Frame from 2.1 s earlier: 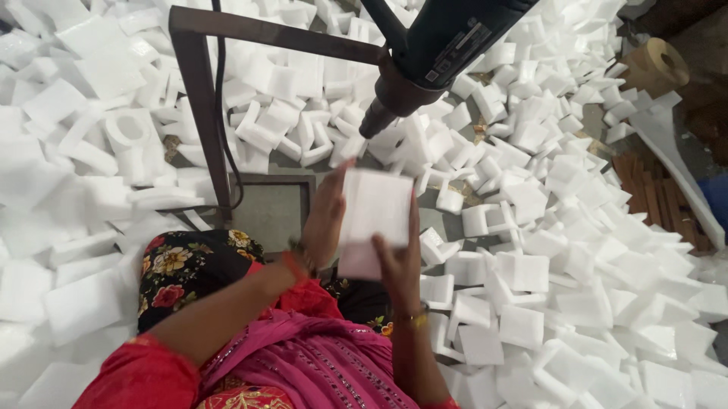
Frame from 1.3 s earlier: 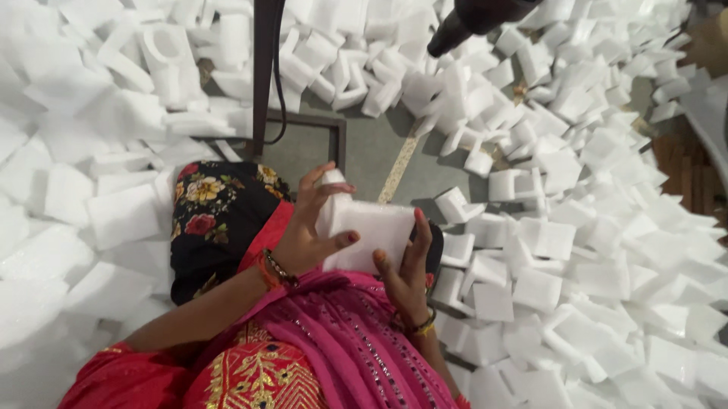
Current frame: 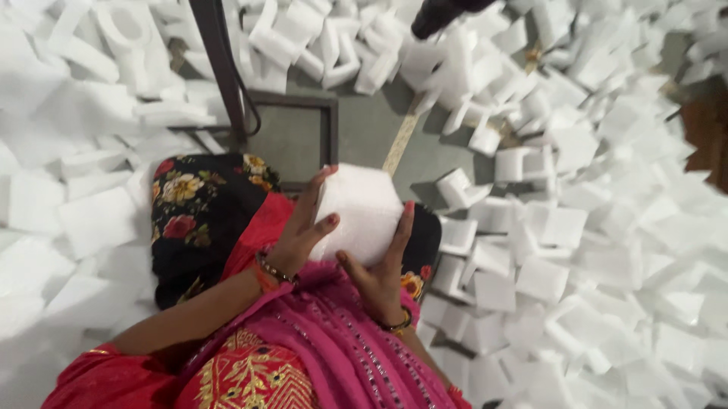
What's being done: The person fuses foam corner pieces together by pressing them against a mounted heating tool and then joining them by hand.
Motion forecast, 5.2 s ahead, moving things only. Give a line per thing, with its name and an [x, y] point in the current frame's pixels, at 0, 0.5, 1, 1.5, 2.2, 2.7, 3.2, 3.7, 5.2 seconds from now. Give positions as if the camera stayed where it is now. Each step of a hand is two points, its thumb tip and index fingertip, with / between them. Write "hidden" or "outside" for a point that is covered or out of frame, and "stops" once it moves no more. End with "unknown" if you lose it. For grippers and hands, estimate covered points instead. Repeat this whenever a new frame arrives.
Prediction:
white L-shaped foam piece: [366, 214] [414, 102] [454, 54] [403, 200] [366, 255] [368, 265] [373, 248] [425, 81] [465, 209]
flat white foam square: [326, 210] [377, 100] [407, 50] [351, 188] [322, 264] [325, 237] [327, 234] [384, 55] [436, 207]
left hand: [339, 214]/[332, 167] [353, 76]/[376, 71] [401, 4]/[421, 19] [364, 237]/[368, 186] [318, 312]/[328, 272] [335, 287]/[330, 219] [342, 286]/[328, 232] [350, 18]/[388, 22] [238, 191]/[225, 171]
right hand: [340, 252]/[411, 204] [408, 113]/[443, 87] [427, 57]/[472, 18] [382, 244]/[448, 207] [384, 272]/[417, 224] [354, 290]/[366, 259] [369, 271]/[377, 249] [440, 73]/[442, 60] [504, 229]/[494, 214]

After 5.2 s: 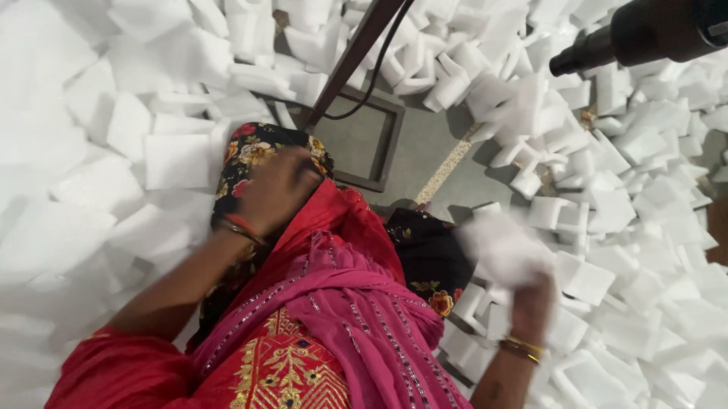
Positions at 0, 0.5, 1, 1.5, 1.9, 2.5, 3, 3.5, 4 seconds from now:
white L-shaped foam piece: [416, 77] [416, 77] [395, 71] [435, 218] [368, 196] [427, 241] [429, 248] [489, 130] [517, 129]
flat white foam square: [259, 81] [259, 81] [259, 81] [252, 70] [310, 173] [391, 215] [410, 221] [484, 105] [500, 106]
left hand: [311, 178]/[303, 156] [229, 144]/[206, 130] [220, 151]/[199, 133] [264, 66]/[264, 61] [293, 188]/[299, 164] [385, 215]/[393, 188] [404, 227]/[415, 189] [471, 61]/[501, 67] [502, 52]/[526, 51]
right hand: [547, 279]/[537, 262] [452, 164]/[454, 148] [368, 86]/[376, 65] [456, 221]/[465, 220] [362, 230]/[404, 195] [399, 272]/[486, 243] [401, 274]/[487, 248] [515, 138]/[528, 111] [540, 128]/[571, 105]

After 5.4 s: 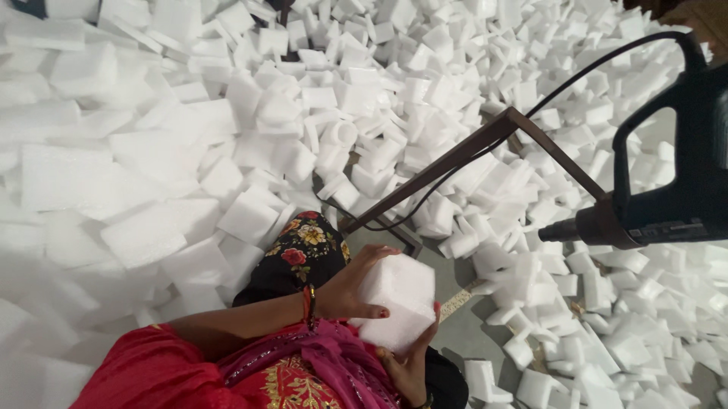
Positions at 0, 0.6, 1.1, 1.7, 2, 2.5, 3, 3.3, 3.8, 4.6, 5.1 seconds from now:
white L-shaped foam piece: [400, 301] [415, 307] [435, 324] [438, 331] [437, 331] [518, 283] [513, 302] [468, 324] [471, 318] [427, 301] [407, 322]
flat white foam square: [370, 290] [387, 299] [406, 306] [409, 313] [408, 314] [491, 262] [489, 281] [438, 316] [439, 321] [405, 299] [387, 323]
left hand: [387, 317]/[396, 253] [405, 325]/[411, 257] [409, 286]/[427, 271] [417, 320]/[426, 291] [413, 316]/[423, 290] [487, 235]/[506, 245] [493, 270]/[500, 252] [441, 304]/[447, 279] [444, 359]/[449, 290] [416, 333]/[400, 274] [383, 357]/[395, 301]
right hand: [378, 349]/[438, 307] [389, 339]/[454, 316] [398, 341]/[474, 331] [410, 344]/[476, 339] [410, 344]/[473, 339] [494, 282]/[530, 274] [496, 310]/[540, 313] [425, 338]/[486, 351] [415, 347]/[476, 352] [391, 335]/[445, 312] [400, 343]/[426, 330]

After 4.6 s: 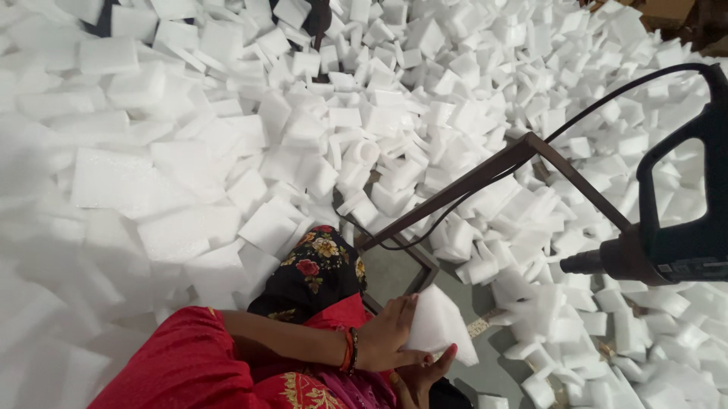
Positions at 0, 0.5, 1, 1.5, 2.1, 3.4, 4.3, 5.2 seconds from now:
white L-shaped foam piece: [441, 325] [421, 345] hidden hidden hidden hidden hidden hidden
flat white foam square: [419, 322] [399, 345] hidden hidden hidden hidden hidden hidden
white L-shaped foam piece: [454, 239] [454, 239] [454, 239] [454, 239] [469, 285] [410, 359] [421, 362] [412, 375]
flat white foam square: hidden hidden [326, 227] [352, 205] [347, 295] hidden [381, 340] [378, 329]
left hand: [429, 359]/[414, 294] [394, 381]/[408, 321] [338, 235]/[342, 228] [344, 204]/[342, 194] [345, 302]/[344, 298] [380, 316]/[396, 339] [381, 354]/[399, 323] [375, 339]/[391, 308]
right hand: [402, 359]/[461, 337] [413, 367]/[441, 355] outside [450, 295]/[457, 289] [456, 319]/[459, 315] [394, 387]/[440, 368] [388, 376]/[461, 372] [398, 389]/[445, 366]

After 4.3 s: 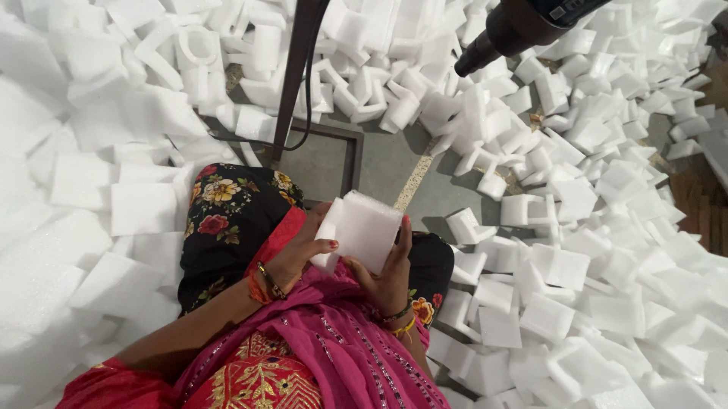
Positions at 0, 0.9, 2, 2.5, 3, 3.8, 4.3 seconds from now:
white L-shaped foam piece: [369, 231] [363, 249] [353, 239] [371, 237] [405, 235] [379, 251] [414, 160]
flat white foam square: [328, 233] [321, 224] hidden [328, 268] [329, 230] [343, 231] [399, 137]
left hand: [333, 245]/[338, 207] [322, 235]/[324, 197] [305, 214]/[344, 222] [326, 225]/[356, 236] [329, 220]/[340, 195] [344, 232]/[344, 189] [389, 109]/[419, 116]
right hand: [349, 258]/[410, 217] [359, 266]/[392, 221] [373, 259]/[395, 231] [371, 258]/[405, 227] [380, 265]/[447, 227] [359, 281]/[420, 240] [431, 158]/[449, 135]

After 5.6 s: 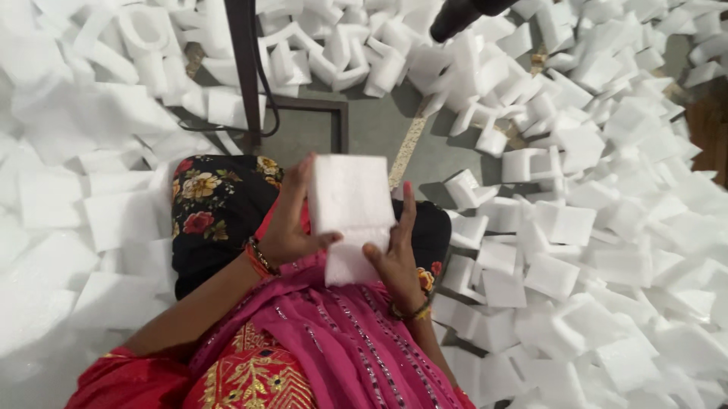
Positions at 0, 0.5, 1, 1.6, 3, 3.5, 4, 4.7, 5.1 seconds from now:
white L-shaped foam piece: [356, 216] [358, 205] [373, 202] [449, 60] [417, 215] hidden hidden hidden hidden
flat white foam square: [317, 199] [322, 206] [334, 213] [415, 53] [389, 219] hidden hidden hidden hidden
white L-shaped foam piece: [386, 70] [386, 70] [386, 70] [386, 70] [386, 70] [386, 70] [325, 69] [351, 247] [354, 196]
flat white foam square: [121, 218] [121, 218] [121, 218] [121, 218] [121, 218] [121, 218] [121, 218] [66, 192] [269, 183]
left hand: [342, 237]/[312, 158] [332, 212]/[320, 160] [323, 194]/[337, 165] outside/[436, 18] [322, 226]/[319, 211] [240, 203]/[222, 178] [243, 192]/[224, 166] [159, 222]/[133, 196] [281, 185]/[272, 165]
right hand: [360, 245]/[406, 185] [357, 242]/[406, 196] [368, 229]/[411, 187] [462, 53]/[490, 22] [438, 233]/[445, 210] [351, 119]/[353, 99] [318, 115]/[320, 92] [367, 242]/[371, 215] [361, 217]/[410, 172]

